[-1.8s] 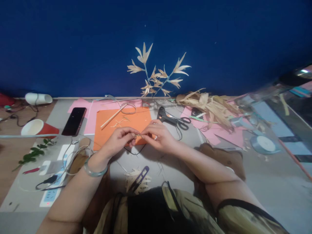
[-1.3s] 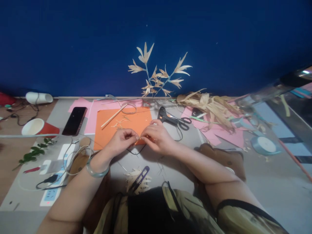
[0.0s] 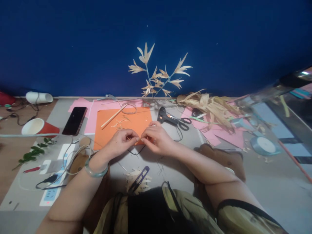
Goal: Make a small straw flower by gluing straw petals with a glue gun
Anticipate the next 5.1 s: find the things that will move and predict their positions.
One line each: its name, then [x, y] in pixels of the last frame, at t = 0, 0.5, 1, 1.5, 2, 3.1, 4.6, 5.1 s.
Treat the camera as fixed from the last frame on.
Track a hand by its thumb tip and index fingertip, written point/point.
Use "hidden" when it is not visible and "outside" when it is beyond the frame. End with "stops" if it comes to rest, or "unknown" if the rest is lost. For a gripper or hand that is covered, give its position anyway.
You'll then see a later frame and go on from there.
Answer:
thin straw strip: [139, 139] [140, 139] [140, 139] [139, 138] [139, 136] [137, 131] [139, 134] [137, 138]
left hand: [139, 138]/[139, 141] [140, 139]/[139, 143] [141, 138]/[139, 142] [141, 138]/[138, 139] [140, 136]/[137, 138] [137, 130]/[135, 133] [137, 135]/[140, 138] [137, 137]/[135, 140]
right hand: [144, 139]/[144, 141] [143, 139]/[144, 142] [143, 138]/[144, 140] [143, 137]/[144, 140] [144, 134]/[145, 137] [142, 133]/[140, 133] [140, 133]/[141, 135] [138, 137]/[138, 139]

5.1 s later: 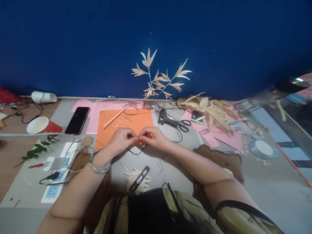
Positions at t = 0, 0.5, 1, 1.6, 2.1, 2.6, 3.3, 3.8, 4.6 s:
purple thread snips: [140, 179] [140, 179] [140, 179] [138, 177] [143, 170] [148, 164] [141, 180] [141, 174] [138, 169]
thin straw strip: [138, 138] [128, 127] hidden hidden hidden hidden hidden hidden hidden
left hand: [139, 137]/[136, 140] [125, 127]/[128, 124] [140, 132]/[139, 134] [140, 173]/[141, 168] [123, 183]/[124, 178] [144, 185]/[142, 164] [132, 193]/[136, 171] [136, 182]/[136, 165] [132, 184]/[131, 183]
right hand: [139, 137]/[139, 139] [146, 132]/[145, 129] [158, 161]/[158, 159] [146, 171]/[149, 171] [156, 173]/[154, 167] [160, 171]/[159, 166] [154, 177]/[152, 173] [152, 173]/[152, 169] [147, 169]/[145, 164]

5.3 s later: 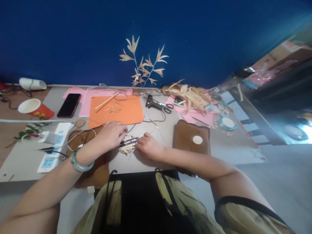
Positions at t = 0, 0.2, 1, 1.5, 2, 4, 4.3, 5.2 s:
pale straw petal: hidden hidden [134, 117] [128, 114] [130, 118] [127, 114] [126, 114] [129, 117]
left hand: [125, 132]/[127, 133] [135, 123]/[137, 124] [135, 116]/[133, 116] [129, 113]/[127, 114] [133, 115]/[130, 114] [129, 113]/[126, 110] [128, 112]/[126, 110] [133, 116]/[130, 114]
right hand: [137, 146]/[141, 148] [139, 144]/[141, 146] [133, 117]/[136, 122] [130, 121]/[133, 124] [132, 125]/[133, 127] unknown

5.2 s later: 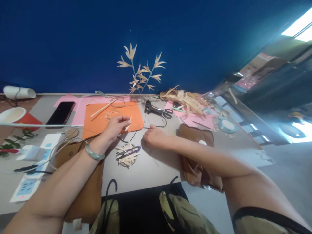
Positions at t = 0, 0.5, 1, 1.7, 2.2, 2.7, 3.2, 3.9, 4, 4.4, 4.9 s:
pale straw petal: [129, 124] [127, 120] [131, 112] [134, 117] [137, 119] [137, 119] [136, 116] [134, 118] [134, 119] [134, 117] [132, 115]
thin flower stem: [144, 138] [141, 125] [135, 119] [136, 122] [135, 123] [135, 125] [134, 124] [136, 126] [135, 126] [134, 125] [132, 122]
left hand: [133, 122]/[130, 120] [131, 118]/[129, 117] [134, 118]/[128, 111] [136, 121]/[132, 119] [138, 123]/[133, 119] [139, 125]/[136, 126] [138, 123]/[136, 124] [139, 125]/[137, 126] [139, 125]/[136, 127] [138, 123]/[135, 125] [136, 119]/[133, 125]
right hand: [147, 140]/[148, 142] [143, 121]/[146, 121] [138, 116]/[138, 113] [137, 118]/[138, 119] [137, 118]/[139, 119] [137, 119]/[139, 120] [137, 119]/[139, 121] [136, 121]/[138, 122] [135, 121]/[138, 122] [136, 119]/[138, 122] [157, 112]/[156, 111]

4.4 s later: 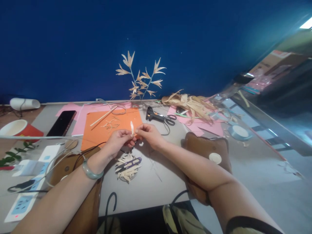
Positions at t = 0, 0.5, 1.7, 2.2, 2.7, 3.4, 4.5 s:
black glue gun: [154, 115] [152, 115] [144, 113] [148, 110] [146, 112] [149, 110] [150, 111]
pale straw petal: [132, 127] [131, 125] [136, 128] [140, 128] stops
right hand: [135, 130]/[137, 131] [159, 119]/[158, 118] [136, 129]/[142, 128] [138, 128]/[146, 125] [137, 128]/[144, 127] [139, 126]/[146, 125] [138, 126]/[146, 126]

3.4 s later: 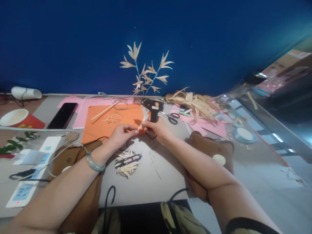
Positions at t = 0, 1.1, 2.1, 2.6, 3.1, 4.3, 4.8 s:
black glue gun: [153, 107] [154, 107] [142, 118] [141, 120] [141, 120] [141, 121] [142, 119]
pale straw petal: [142, 124] [142, 124] [126, 109] stops
thin flower stem: [138, 131] [136, 131] [124, 118] stops
left hand: [139, 130]/[137, 131] [140, 129]/[136, 131] [125, 118]/[124, 120] stops
right hand: [141, 123]/[149, 122] [141, 123]/[148, 122] [141, 129]/[143, 131] [140, 129]/[143, 132] [140, 129]/[143, 132] [140, 130]/[142, 131] [141, 128]/[146, 132]

